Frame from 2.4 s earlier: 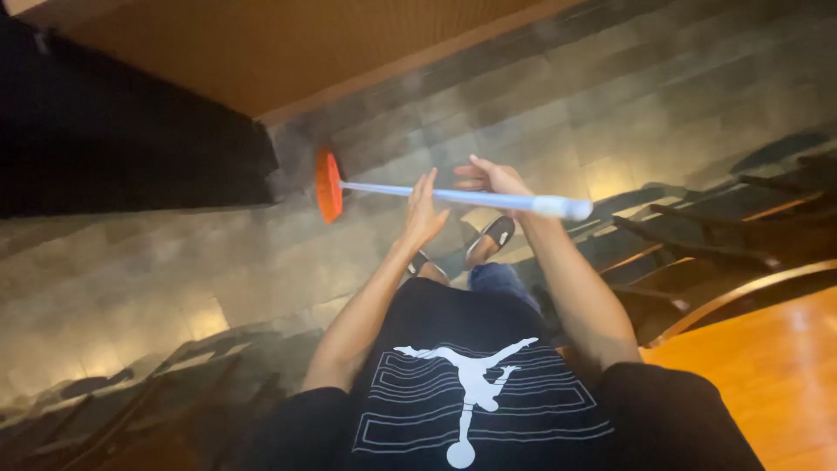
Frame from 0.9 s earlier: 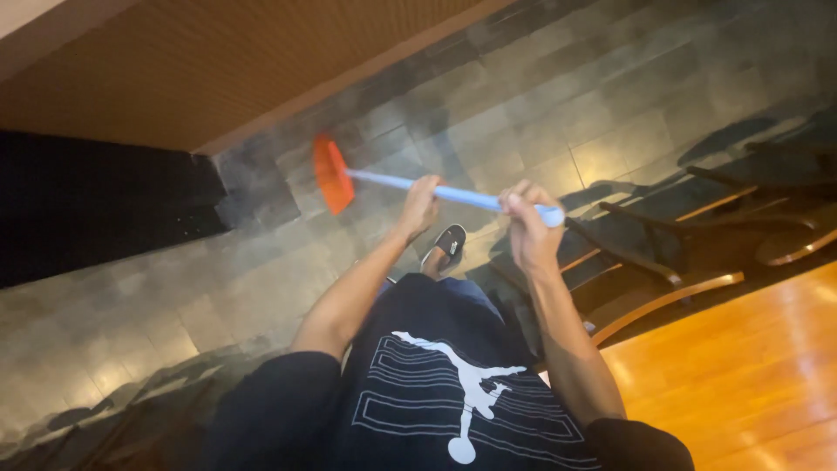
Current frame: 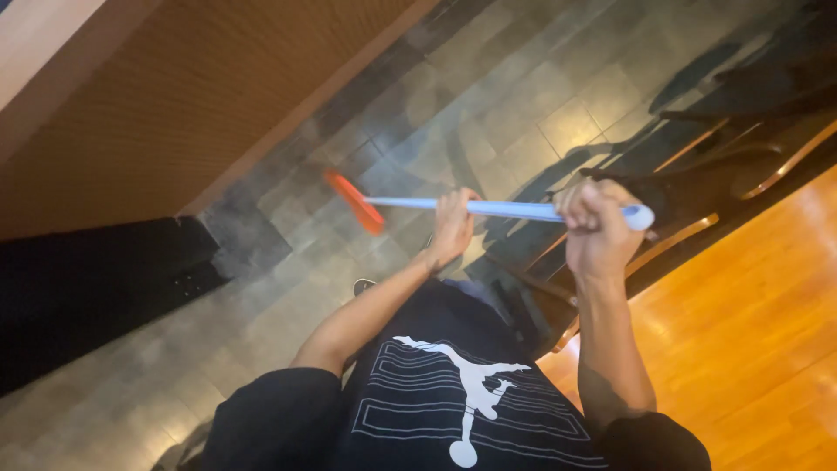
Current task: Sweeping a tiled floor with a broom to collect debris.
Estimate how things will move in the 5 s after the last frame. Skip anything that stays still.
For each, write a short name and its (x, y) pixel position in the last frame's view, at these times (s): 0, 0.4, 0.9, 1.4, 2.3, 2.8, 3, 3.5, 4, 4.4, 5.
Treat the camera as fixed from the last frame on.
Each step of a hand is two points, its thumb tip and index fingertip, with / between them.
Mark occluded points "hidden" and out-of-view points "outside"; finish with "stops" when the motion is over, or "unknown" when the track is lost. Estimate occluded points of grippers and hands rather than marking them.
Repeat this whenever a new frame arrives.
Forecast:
broom with light blue handle and orange head: (432, 204) (551, 172) (568, 232) (609, 206) (444, 114) outside outside (471, 44) outside outside outside
left hand: (474, 210)/(477, 201) (563, 196)/(565, 188) (602, 258)/(601, 247) (598, 234)/(599, 226) (469, 145)/(476, 135) (520, 69)/(526, 56) (520, 60)/(533, 45) (489, 91)/(500, 76) (604, 12)/(610, 4) (595, 45)/(609, 34) (662, 11)/(655, 30)
right hand: (590, 193)/(601, 223) (599, 245)/(607, 275) outside/(836, 352) (642, 290)/(644, 318) (601, 117)/(602, 141) (539, 47)/(539, 75) (675, 16)/(646, 64) outside/(650, 15) outside outside outside

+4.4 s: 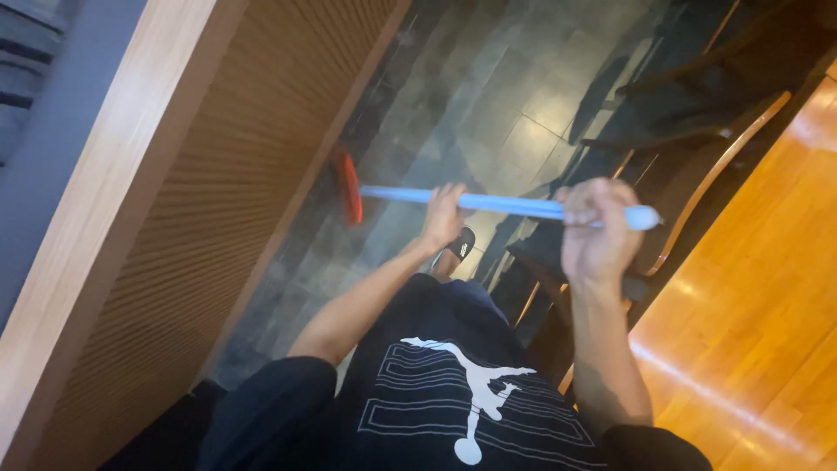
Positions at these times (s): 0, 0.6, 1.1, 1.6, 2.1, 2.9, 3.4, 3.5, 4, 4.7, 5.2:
broom with light blue handle and orange head: (429, 196) (508, 132) (511, 200) (576, 142) (592, 115) (466, 93) (434, 227) (435, 235) (451, 205) (465, 278) (457, 244)
left hand: (461, 206)/(468, 195) (508, 153)/(509, 167) (534, 211)/(538, 204) (555, 174)/(565, 171) (563, 175)/(576, 158) (427, 32)/outside (428, 158)/(427, 153) (442, 157)/(440, 160) (368, 260)/(355, 246) (395, 245)/(393, 249) (414, 205)/(400, 209)
right hand: (605, 187)/(602, 215) (494, 255)/(517, 267) (744, 181)/(736, 204) (581, 234)/(600, 260) (533, 205)/(565, 164) (472, 107)/(463, 108) (438, 250)/(436, 250) (441, 251)/(440, 252) (454, 175)/(451, 179) (476, 265)/(476, 266) (451, 216)/(449, 216)

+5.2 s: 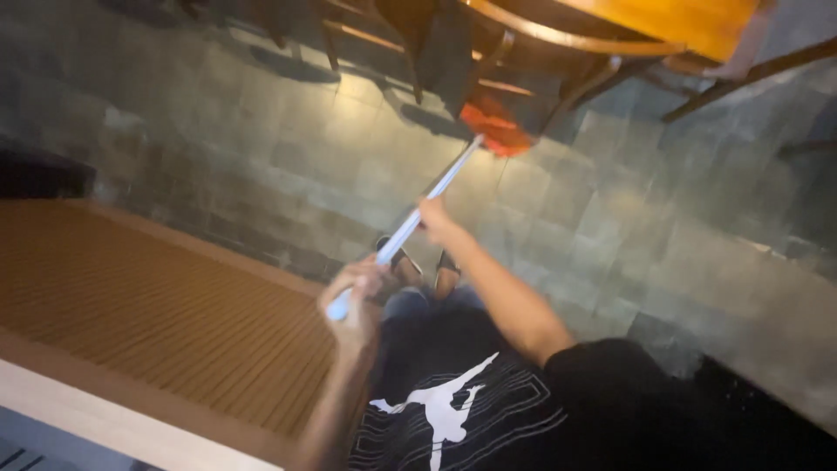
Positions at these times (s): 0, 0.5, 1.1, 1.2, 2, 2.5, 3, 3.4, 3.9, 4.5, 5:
broom with light blue handle and orange head: (429, 199) (436, 206) (276, 201) (245, 184) (292, 132) (179, 134) (222, 145) (118, 169) (229, 171) (335, 208) (192, 166)
left hand: (365, 278)/(374, 289) (321, 295)/(336, 304) (116, 292)/(142, 305) (63, 299)/(88, 313) (208, 203)/(216, 191) (14, 186)/(43, 212) (103, 199)/(115, 204) outside (65, 226)/(90, 250) (209, 223)/(217, 242) (6, 193)/(23, 215)
right hand: (416, 198)/(417, 199) (428, 194)/(431, 198) (290, 198)/(289, 209) (261, 185)/(266, 195) (307, 142)/(312, 147) (225, 143)/(224, 147) (255, 150)/(255, 158) (170, 171)/(175, 180) (276, 168)/(281, 173) (375, 197)/(375, 200) (247, 165)/(252, 170)

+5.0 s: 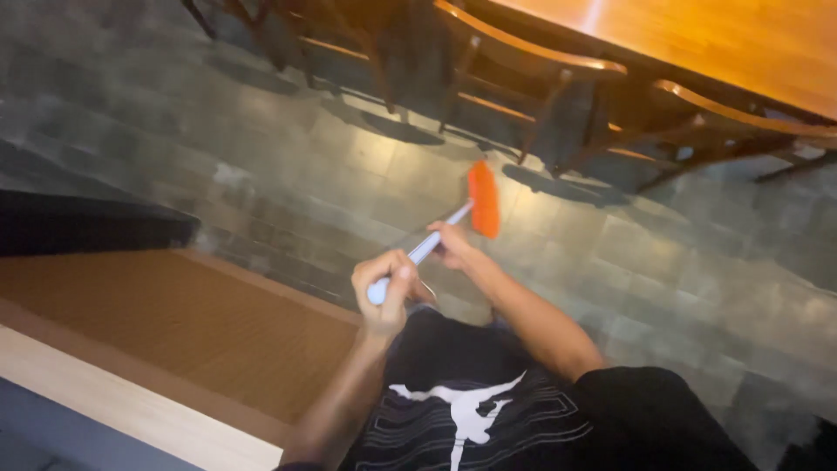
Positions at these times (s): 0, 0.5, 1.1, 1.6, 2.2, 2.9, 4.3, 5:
broom with light blue handle and orange head: (441, 232) (337, 213) (338, 211) (272, 185) (289, 191) (335, 216) (243, 239) (196, 213)
left hand: (407, 268)/(403, 288) (254, 303)/(256, 320) (250, 228)/(255, 248) (166, 280)/(184, 293) (216, 219)/(217, 231) (187, 211)/(207, 231) (197, 261)/(191, 267) (236, 257)/(203, 241)
right hand: (429, 225)/(433, 230) (347, 210)/(354, 219) (358, 204)/(361, 209) (297, 193)/(305, 198) (315, 187)/(321, 191) (369, 213)/(366, 219) (274, 227)/(278, 235) (248, 208)/(260, 205)

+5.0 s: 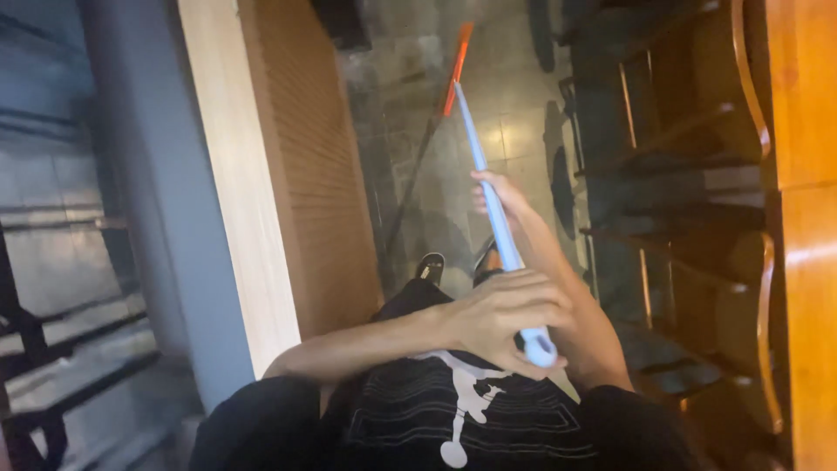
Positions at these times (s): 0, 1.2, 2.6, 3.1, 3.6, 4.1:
broom with light blue handle and orange head: (483, 177) (494, 172) (485, 145) (495, 160) (509, 18) (546, 78)
left hand: (560, 364)/(560, 328) (529, 162)/(517, 153) (515, 133)/(513, 127) (511, 154)/(510, 149) (529, 37)/(525, 36) (557, 91)/(559, 92)
right hand: (474, 172)/(480, 178) (697, 120)/(687, 143) (673, 59)/(678, 77) (611, 18)/(628, 28) outside outside

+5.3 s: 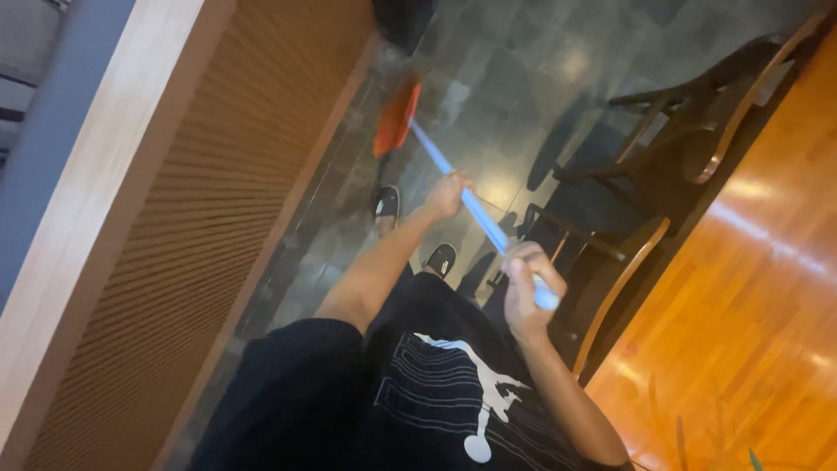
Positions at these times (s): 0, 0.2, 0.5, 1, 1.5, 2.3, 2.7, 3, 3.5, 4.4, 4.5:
broom with light blue handle and orange head: (447, 170) (453, 137) (428, 103) (427, 70) (415, 57) (444, 31) (479, 29) outside outside outside outside
left hand: (470, 193)/(473, 191) (477, 168)/(480, 167) (454, 140)/(456, 135) (458, 125)/(459, 120) (444, 117)/(445, 114) (471, 97)/(476, 89) (499, 90)/(497, 88) (518, 68)/(531, 48) (575, 40)/(597, 9) outside outside
right hand: (513, 264)/(515, 278) (583, 224)/(576, 244) (558, 135)/(552, 155) (558, 94)/(548, 125) (531, 87)/(521, 125) (581, 71)/(567, 118) (533, 9)/(535, 34) (520, 26)/(534, 45) (546, 2)/outside (487, 74)/(471, 72) (503, 80)/(480, 71)

